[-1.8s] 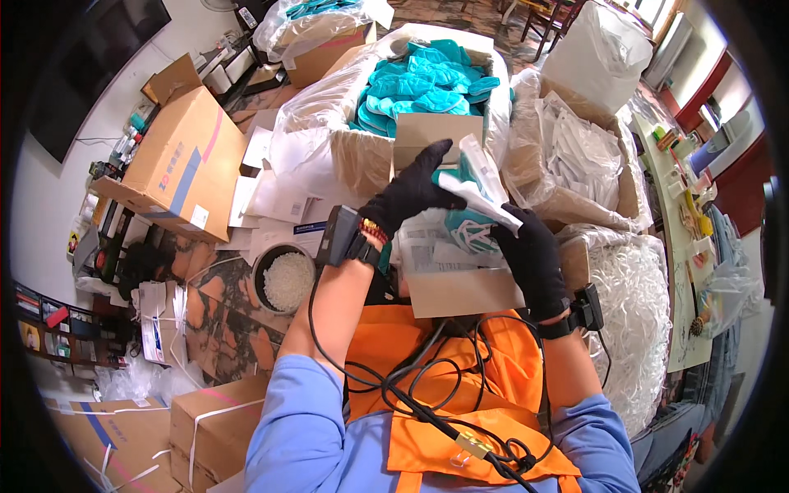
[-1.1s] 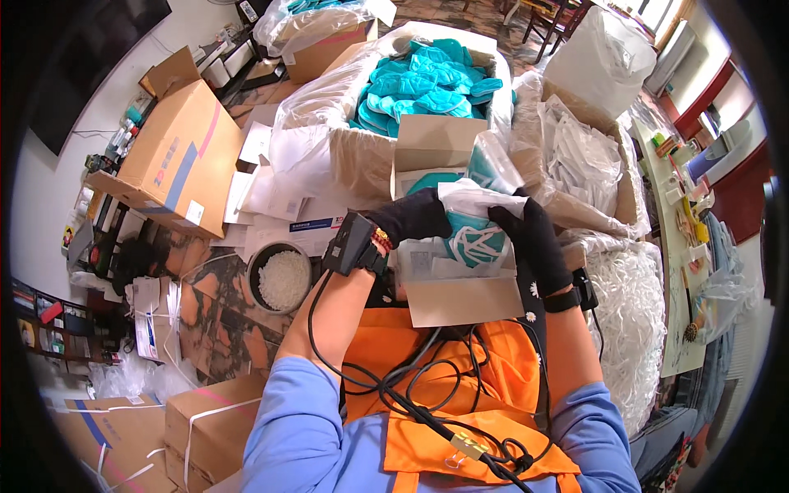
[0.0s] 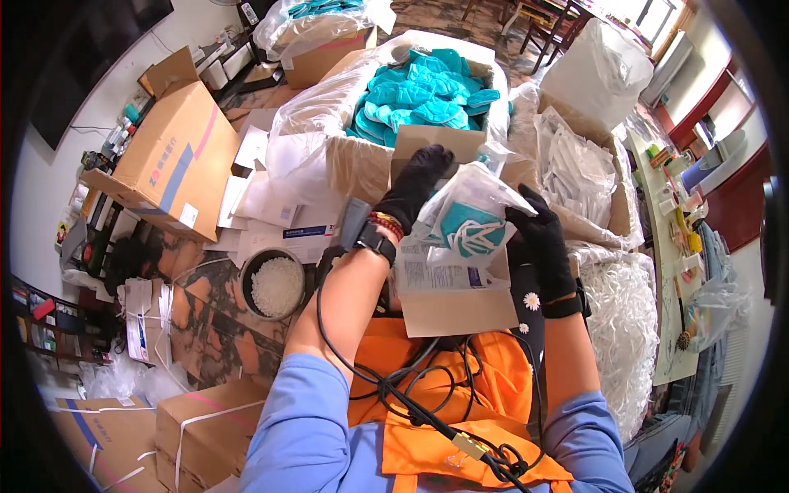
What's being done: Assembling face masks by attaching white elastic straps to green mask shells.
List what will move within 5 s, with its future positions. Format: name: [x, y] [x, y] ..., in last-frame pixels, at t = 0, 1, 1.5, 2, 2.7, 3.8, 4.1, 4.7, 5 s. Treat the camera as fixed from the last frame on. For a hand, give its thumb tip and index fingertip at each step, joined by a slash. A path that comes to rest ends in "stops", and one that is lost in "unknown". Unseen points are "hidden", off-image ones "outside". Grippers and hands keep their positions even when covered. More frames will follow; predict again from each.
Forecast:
clear and white mask pouches: [473, 214] [500, 195] [511, 206] [561, 210] [533, 227] [560, 228] [620, 187] [611, 186] [611, 186]
teal face masks with white straps: [471, 230] [479, 225] [475, 233] [561, 184] [525, 203] [449, 177] [448, 206] stops
left hand: [447, 168]/[451, 154] [430, 215]/[428, 205] [462, 234]/[456, 222] [455, 210]/[445, 190] [497, 227]/[491, 211] [437, 201]/[439, 200] [430, 190]/[418, 171] [436, 296]/[442, 250] [428, 288]/[438, 235]
right hand: [509, 211]/[509, 201] [541, 202]/[545, 196] [561, 206]/[562, 192] [577, 224]/[570, 206] [570, 223]/[554, 206] [597, 227]/[587, 219] [644, 204]/[635, 201] [543, 240]/[539, 224] [462, 317]/[465, 286]

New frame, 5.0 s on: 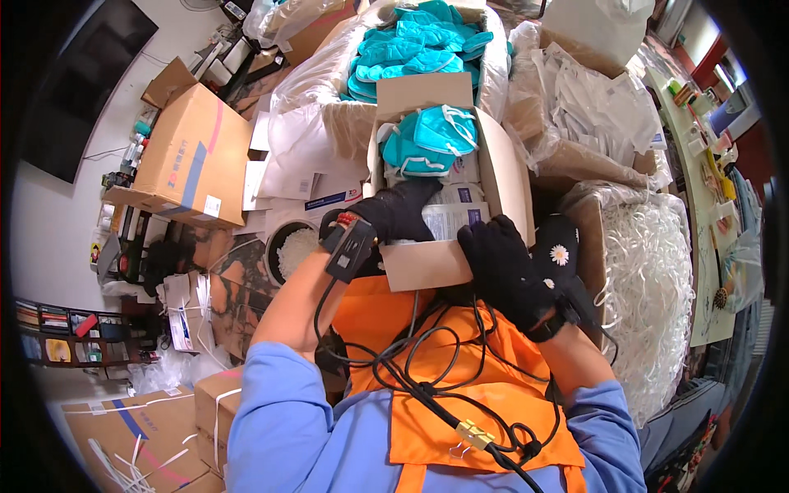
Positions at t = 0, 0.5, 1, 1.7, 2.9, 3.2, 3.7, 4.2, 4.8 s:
clear and white mask pouches: [454, 219] [456, 202] [478, 221] [444, 243] [445, 264] [442, 285] [438, 274] [440, 271] [454, 274]
stack of teal face masks: hidden hidden [482, 224] [442, 242] [440, 261] [434, 280] [434, 278] [435, 277] [450, 275]
left hand: [432, 241]/[439, 185] [428, 229]/[430, 200] [428, 221]/[447, 200] [413, 218]/[423, 181] [397, 201]/[381, 199] [385, 196]/[380, 198] [392, 240]/[383, 224] [410, 237]/[401, 224] [439, 220]/[438, 209]
right hand: [467, 269]/[464, 234] [454, 272]/[464, 233] [558, 162]/[555, 133] [461, 215]/[461, 187] [433, 221]/[432, 210] [432, 239]/[428, 230] [449, 266]/[450, 252] [455, 255]/[461, 246] [447, 232]/[448, 214]

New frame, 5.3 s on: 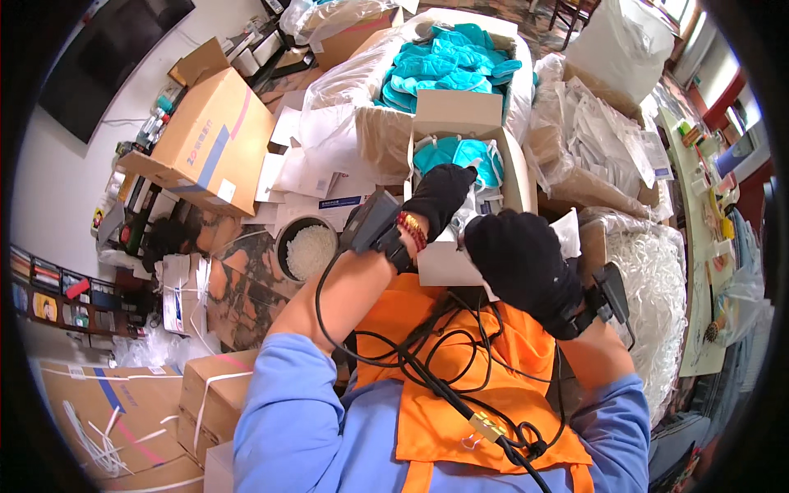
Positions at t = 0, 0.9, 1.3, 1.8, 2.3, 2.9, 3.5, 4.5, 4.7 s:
clear and white mask pouches: [555, 237] [506, 221] [520, 224] [508, 176] [485, 179] [516, 185] [536, 162] [520, 185] [522, 185]
stack of teal face masks: [485, 255] [504, 223] [508, 223] [503, 178] [482, 182] [494, 166] [533, 151] [512, 178] [513, 177]
left hand: [471, 183]/[469, 178] [477, 200]/[472, 185] [472, 208]/[475, 191] [470, 174]/[471, 159] [456, 193]/[450, 158] [440, 186]/[434, 151] [466, 196]/[467, 181] [474, 185]/[467, 174] [472, 184]/[473, 170]
right hand: [480, 255]/[473, 239] [515, 185]/[524, 158] [561, 231]/[563, 214] [580, 185]/[574, 154] [532, 201]/[528, 182] [566, 198]/[563, 190] [595, 183]/[596, 170] [571, 196]/[571, 181] [574, 196]/[574, 186]

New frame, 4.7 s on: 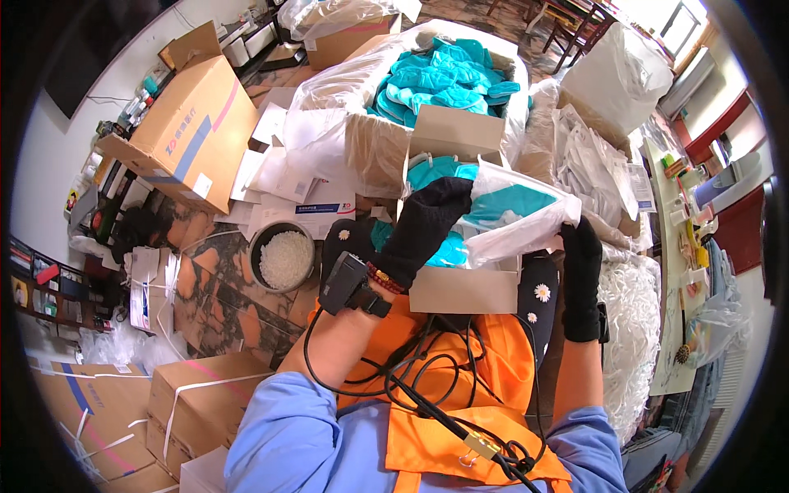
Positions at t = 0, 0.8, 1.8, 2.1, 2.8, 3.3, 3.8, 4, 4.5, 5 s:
clear and white mask pouches: [518, 214] [520, 224] [575, 206] [632, 166] [610, 174] stops
stack of teal face masks: [508, 205] [508, 214] [458, 184] [459, 232] [469, 194] [482, 208] [485, 186] [461, 194] [448, 201] [448, 199]
bunch of white elastic straps: hidden hidden [489, 192] [467, 260] [468, 237] [481, 250] [466, 240] [469, 241] stops
left hand: [468, 209]/[471, 195] [469, 216]/[464, 210] [442, 196]/[431, 187] [444, 231]/[437, 213] [467, 193]/[454, 177] [464, 212]/[460, 191] [450, 208]/[455, 184] [471, 225]/[468, 208] [460, 215]/[457, 208] [453, 196]/[454, 200]
right hand: [565, 228]/[565, 217] [560, 228]/[557, 217] [607, 225]/[607, 215] [635, 197]/[644, 191] [495, 221]/[499, 208] [494, 223]/[519, 175] [497, 217]/[493, 200] [478, 228]/[470, 224] [470, 252]/[470, 239] [464, 249]/[475, 233]

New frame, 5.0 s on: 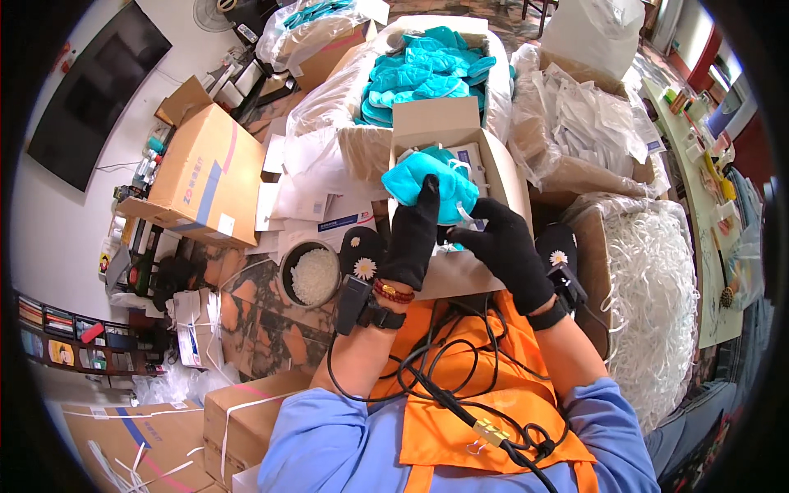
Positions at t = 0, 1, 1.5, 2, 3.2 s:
stack of teal face masks: [430, 187] [424, 186] [424, 194] [513, 259] [480, 227]
bunch of white elastic straps: [465, 219] [454, 220] [452, 238] [554, 203] [524, 175]
left hand: [434, 183]/[441, 187] [440, 205]/[439, 200] [446, 221]/[454, 201] [505, 279]/[515, 253] [492, 245]/[497, 258]
right hand: [456, 232]/[465, 214] [456, 223]/[456, 206] [465, 223]/[460, 229] [549, 173]/[540, 173] [515, 191]/[511, 187]

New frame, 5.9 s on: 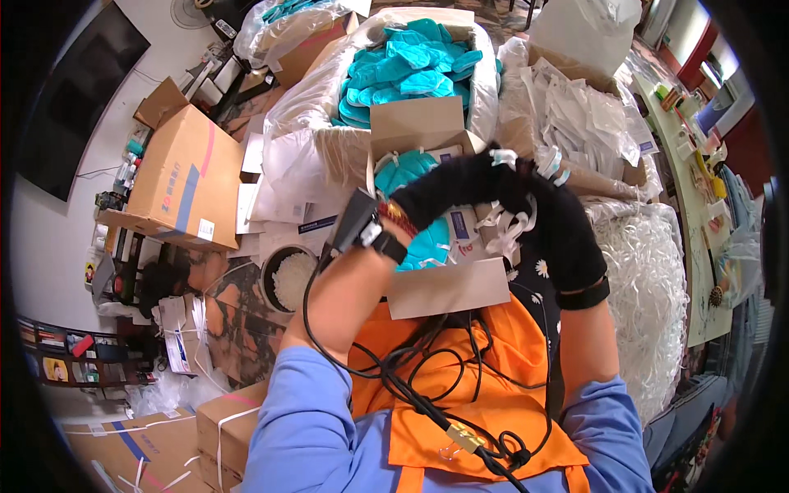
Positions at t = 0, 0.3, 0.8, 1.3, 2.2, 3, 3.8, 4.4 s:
bunch of white elastic straps: [509, 224] [521, 216] [532, 224] [526, 229] [521, 237] [490, 315] [605, 320] [496, 277]
left hand: [508, 185]/[518, 166] [499, 241]/[512, 219] [506, 250]/[510, 258] [506, 254]/[518, 255] [501, 254]/[512, 255] [464, 322]/[465, 315] [290, 293]/[285, 285] [447, 277]/[450, 308]
right hand: [529, 172]/[510, 177] [552, 168]/[533, 167] [577, 162]/[545, 172] [569, 166]/[524, 180] [568, 168]/[536, 179] [476, 334]/[480, 317] [583, 348]/[585, 349] [508, 289]/[497, 256]

